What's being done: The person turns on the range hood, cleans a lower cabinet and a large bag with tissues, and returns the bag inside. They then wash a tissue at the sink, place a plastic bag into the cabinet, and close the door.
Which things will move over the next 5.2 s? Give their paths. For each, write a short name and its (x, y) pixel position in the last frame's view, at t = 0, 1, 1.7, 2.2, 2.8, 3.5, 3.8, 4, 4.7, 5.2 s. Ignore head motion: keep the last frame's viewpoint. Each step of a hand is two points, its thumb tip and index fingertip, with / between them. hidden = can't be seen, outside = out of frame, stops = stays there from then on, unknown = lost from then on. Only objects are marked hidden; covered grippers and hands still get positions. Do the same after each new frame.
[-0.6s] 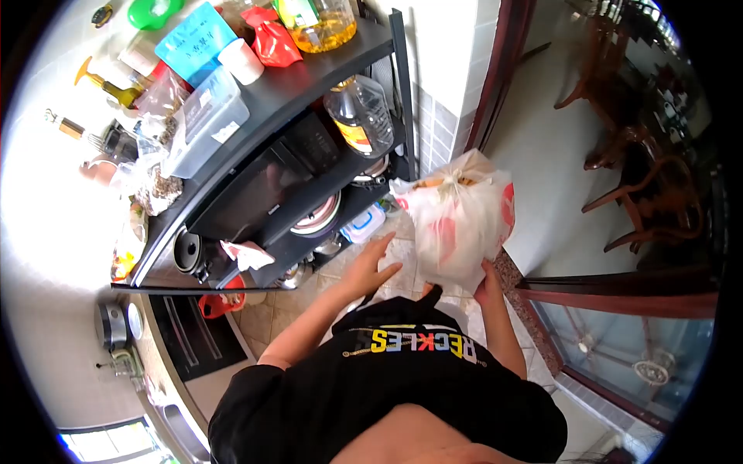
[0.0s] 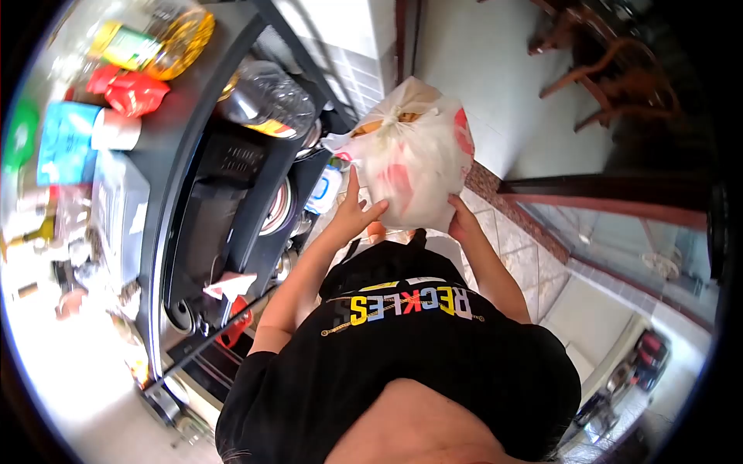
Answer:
white plastic bag with red print: (409, 157) (515, 308) (511, 404) (505, 430) (539, 418) (576, 378) (597, 349) (604, 339) (605, 330) hidden
cream lower cabinet door: (586, 316) (586, 316) (586, 316) (586, 316) (584, 318) (595, 293) (595, 286) stops
left hand: (382, 203)/(352, 169) (446, 265)/(452, 252) (535, 365)/(544, 356) (589, 371)/(599, 363) (601, 365)/(606, 365) (601, 344)/(619, 337) (607, 324)/(623, 317) (611, 320)/(627, 314) (615, 310)/(630, 304) (615, 313)/(630, 306)
right hand: (451, 194)/(436, 187) (496, 343)/(494, 324) (488, 418)/(492, 403) (491, 438)/(498, 425) (531, 428)/(533, 418) (567, 396)/(565, 388) (586, 370)/(585, 362) (594, 356)/(593, 352) (602, 346)/(603, 341) (617, 340)/(617, 335)

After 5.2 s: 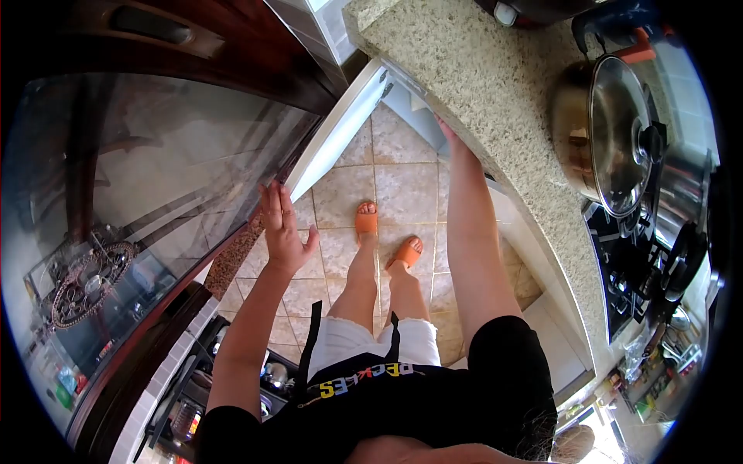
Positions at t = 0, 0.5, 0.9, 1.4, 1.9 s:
cream lower cabinet door: (339, 131) (363, 134) (432, 119) (423, 113) (423, 113)
left hand: (309, 225)/(285, 186) (378, 265)/(349, 225) (445, 296)/(441, 261) (303, 381)/(303, 378) (287, 411)/(291, 411)
right hand: (468, 95)/(459, 89) (426, 262)/(422, 265) (480, 305)/(475, 298) (465, 348)/(461, 345) (336, 377)/(344, 378)

